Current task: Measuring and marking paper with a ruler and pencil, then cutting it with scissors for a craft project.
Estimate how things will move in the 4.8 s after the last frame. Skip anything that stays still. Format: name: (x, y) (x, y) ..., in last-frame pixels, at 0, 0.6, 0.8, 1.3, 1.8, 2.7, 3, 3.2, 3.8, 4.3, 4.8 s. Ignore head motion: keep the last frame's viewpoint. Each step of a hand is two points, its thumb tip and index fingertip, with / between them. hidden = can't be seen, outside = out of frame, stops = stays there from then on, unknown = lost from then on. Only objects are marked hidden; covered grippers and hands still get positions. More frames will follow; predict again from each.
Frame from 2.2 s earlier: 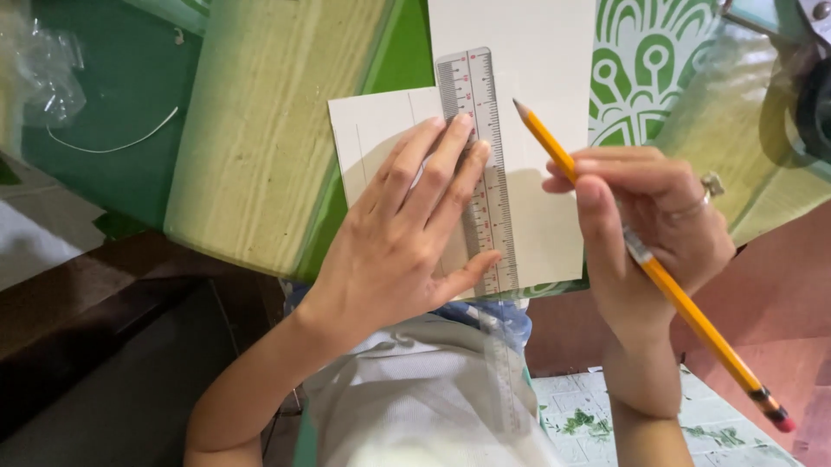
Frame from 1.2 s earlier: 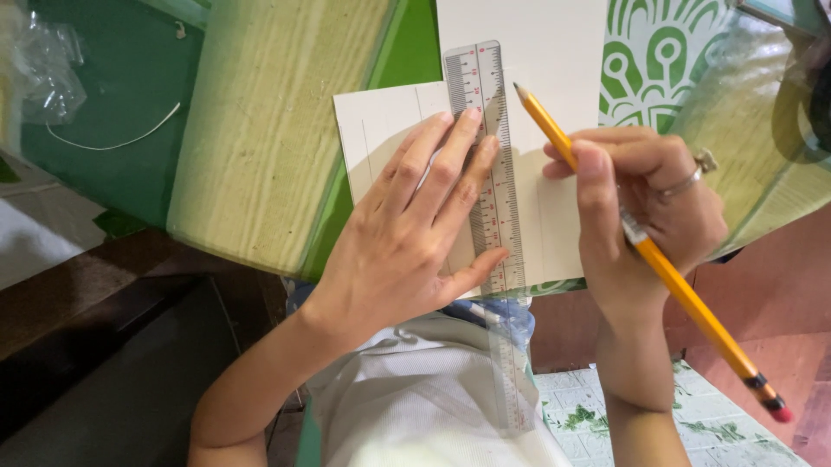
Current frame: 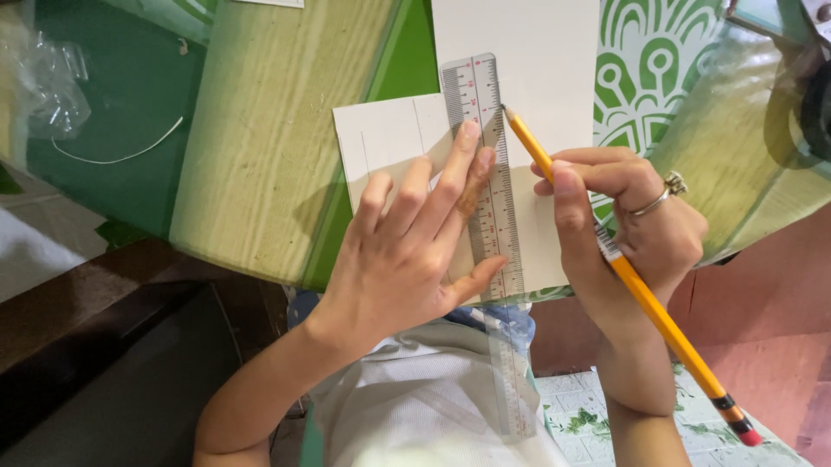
yellow pencil: (623, 269) (630, 266) (631, 267) (623, 272) (640, 262) (632, 259) stops
right hand: (555, 180)/(570, 192) (558, 179)/(576, 191) (557, 179)/(575, 191) (549, 184)/(562, 195) (587, 181)/(604, 197) (569, 178)/(584, 190) stops

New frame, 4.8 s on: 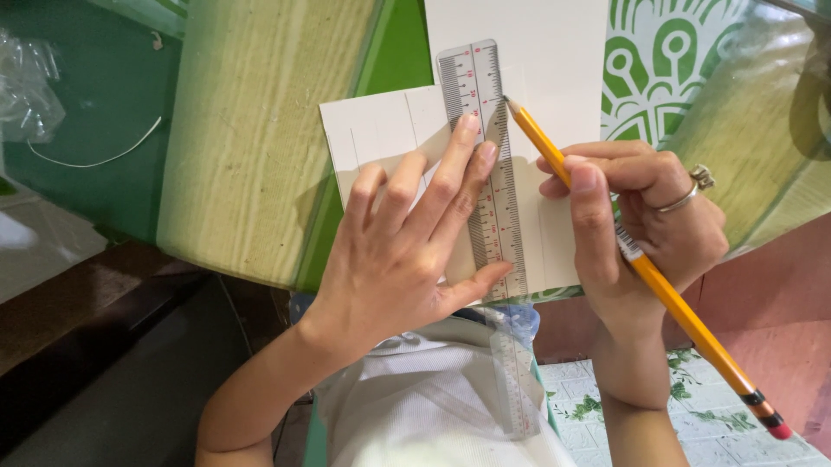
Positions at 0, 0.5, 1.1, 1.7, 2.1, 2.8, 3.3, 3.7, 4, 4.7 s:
yellow pencil: (639, 261) (640, 261) (638, 260) (677, 261) (682, 269) (685, 267) (692, 273) (669, 257) (675, 267) (687, 284)
clear plastic ruler: (497, 241) (498, 241) (497, 241) (499, 250) (500, 267) (503, 262) (502, 261) (503, 258) stops
left hand: (512, 256)/(480, 139) (513, 257)/(479, 141) (512, 255)/(480, 139) (509, 263)/(487, 137) (500, 261)/(484, 144) (504, 258)/(480, 137) (499, 256)/(494, 151) stops
right hand: (572, 170)/(588, 187) (572, 170)/(587, 187) (569, 170)/(587, 187) (652, 169)/(649, 186) (656, 174)/(655, 192) (656, 172)/(657, 190) (622, 168)/(616, 199) (596, 160)/(601, 183) (594, 158)/(597, 192) (588, 148)/(587, 184)

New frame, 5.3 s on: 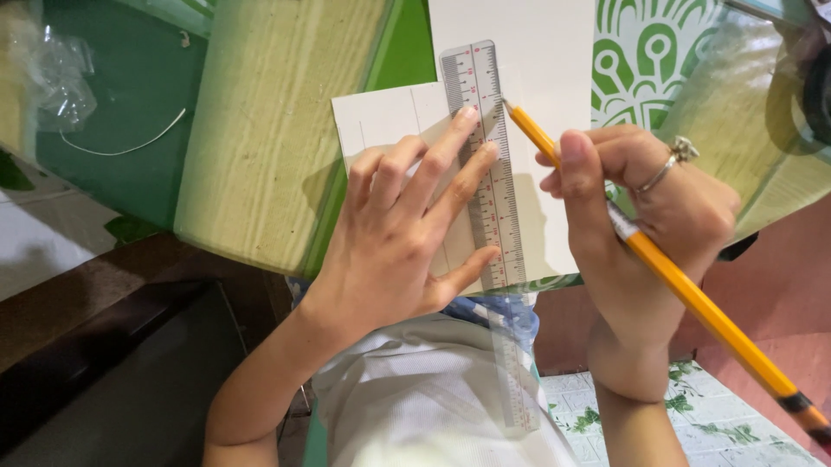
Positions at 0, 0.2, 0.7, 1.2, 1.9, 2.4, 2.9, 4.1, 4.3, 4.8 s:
yellow pencil: (667, 270) (672, 297) (662, 374) (651, 419) (634, 394) (769, 424) (731, 419) (585, 417) (578, 422) (693, 419)
clear plastic ruler: (496, 239) (495, 237) (494, 236) (495, 237) (497, 250) (688, 269) (693, 210) (485, 280) stops
small white paper strip: (492, 175) (492, 175) (492, 175) (492, 175) (492, 186) (471, 189) (460, 201) (411, 240) stops
large L-shaped white paper sheet: (526, 118) (526, 118) (526, 118) (526, 118) (526, 118) (525, 112) (543, 108) (533, 127) stops
left hand: (498, 242)/(489, 142) (498, 242)/(488, 140) (495, 240)/(486, 142) (495, 243)/(485, 141) (496, 247)/(476, 149) (499, 271)/(479, 144) (490, 290)/(481, 203) (480, 264)/(460, 208) stops
right hand: (566, 137)/(565, 175) (567, 165)/(561, 199) (570, 263)/(570, 283) (577, 314)/(570, 332) (575, 394)/(576, 353) (695, 380)/(760, 406) (675, 379)/(730, 405) (536, 387)/(560, 392) (529, 389)/(552, 397) (701, 409)/(681, 373)

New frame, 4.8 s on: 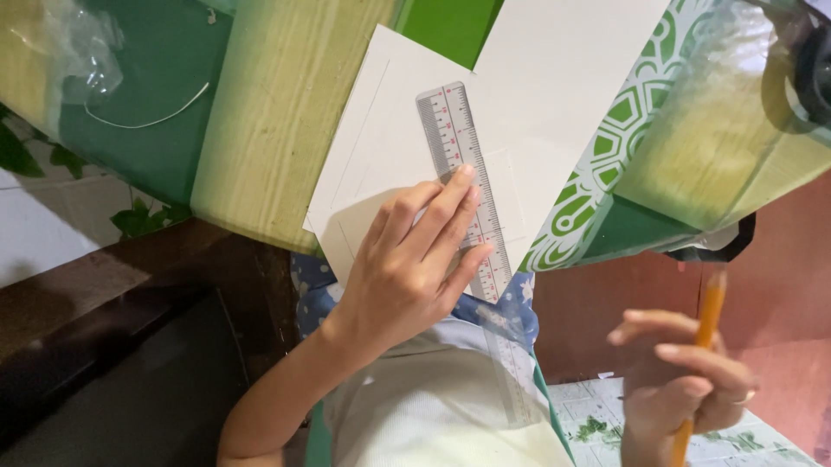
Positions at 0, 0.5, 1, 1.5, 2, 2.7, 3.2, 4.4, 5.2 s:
yellow pencil: (692, 396) (687, 327) (678, 295) (643, 269) (658, 257) (655, 274) (646, 276) (640, 320) (657, 393)
clear plastic ruler: (488, 262) (485, 255) (485, 249) (485, 249) (484, 252) (478, 250) (481, 248) (482, 247) (482, 257)
right hand: (699, 385)/(680, 354) (730, 348)/(650, 270) (653, 236)/(637, 200) (593, 214)/(591, 184) (556, 187)/(585, 211) (579, 198)/(602, 238) (565, 196)/(588, 238) (557, 223)/(562, 263) (631, 380)/(585, 346)

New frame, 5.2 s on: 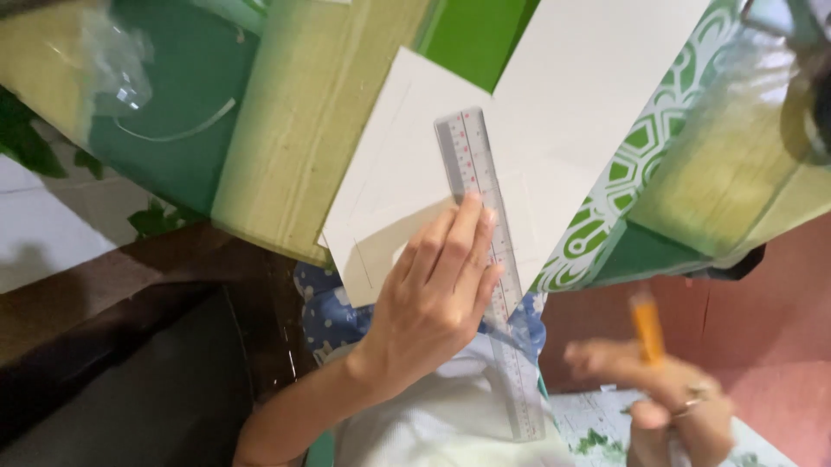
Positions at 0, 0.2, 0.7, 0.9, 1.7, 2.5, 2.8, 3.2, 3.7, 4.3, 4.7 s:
yellow pencil: (671, 422) (611, 429) (779, 452) (766, 445) (651, 409) (592, 418) (591, 419) (591, 418) (596, 418) (594, 420) (646, 411)
clear plastic ruler: (497, 280) (501, 292) (708, 228) (704, 195) (565, 221) (481, 257) stops
small white paper strip: (434, 237) (434, 237) (435, 262) (457, 249) (446, 181) (448, 192) (448, 191) (451, 185) stops
left hand: (495, 264)/(484, 211) (497, 269)/(485, 217) (489, 307)/(479, 245) (477, 319)/(480, 284) (440, 218)/(433, 124) (486, 244)/(441, 131) (484, 241)/(444, 132) (486, 240)/(445, 133) (489, 253)/(445, 131) stops
right hand: (646, 409)/(598, 370) (545, 421)/(589, 413) (721, 404)/(772, 435) (714, 406)/(753, 434) (598, 378)/(636, 393) (533, 385)/(566, 396) (532, 387)/(568, 399) (532, 389)/(567, 399) (543, 389)/(573, 399) (538, 389)/(570, 400) (645, 383)/(627, 374)

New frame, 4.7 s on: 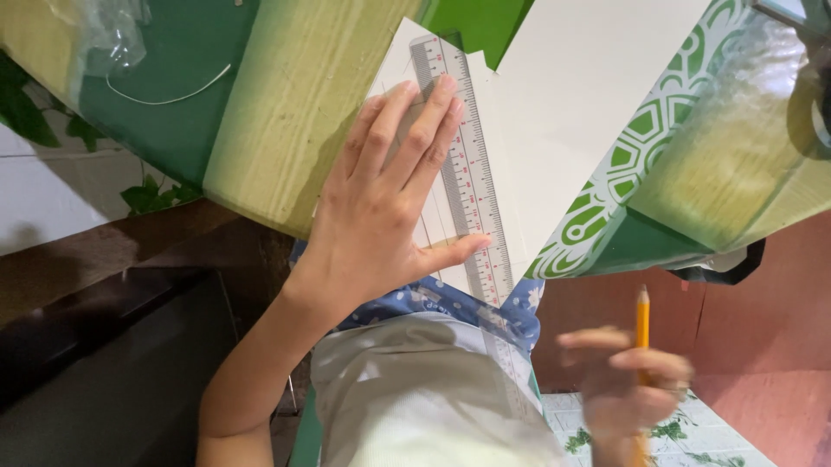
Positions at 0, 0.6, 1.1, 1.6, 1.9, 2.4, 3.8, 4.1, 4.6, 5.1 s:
yellow pencil: (641, 402) (648, 236) (664, 231) (653, 222) (624, 221) (619, 222) (636, 368) (636, 386) (727, 425) (746, 448)
clear plastic ruler: (483, 235) (483, 224) (485, 220) (485, 223) (483, 220) (482, 219) (480, 220) (481, 222) (490, 235) (650, 248)
left hand: (493, 236)/(454, 103) (497, 238)/(457, 100) (500, 235)/(458, 99) (499, 234)/(458, 101) (494, 235)/(457, 100) (495, 233)/(457, 98) (494, 233)/(456, 101) (494, 234)/(457, 103) (500, 240)/(464, 97) (557, 250)/outside
right hand: (642, 373)/(624, 365) (561, 149)/(591, 159) (591, 152)/(647, 144) (593, 149)/(635, 176) (557, 153)/(591, 178) (551, 151)/(579, 173) (564, 299)/(573, 329) (562, 314)/(577, 340) (660, 431)/(669, 359) (658, 376)/(716, 426)

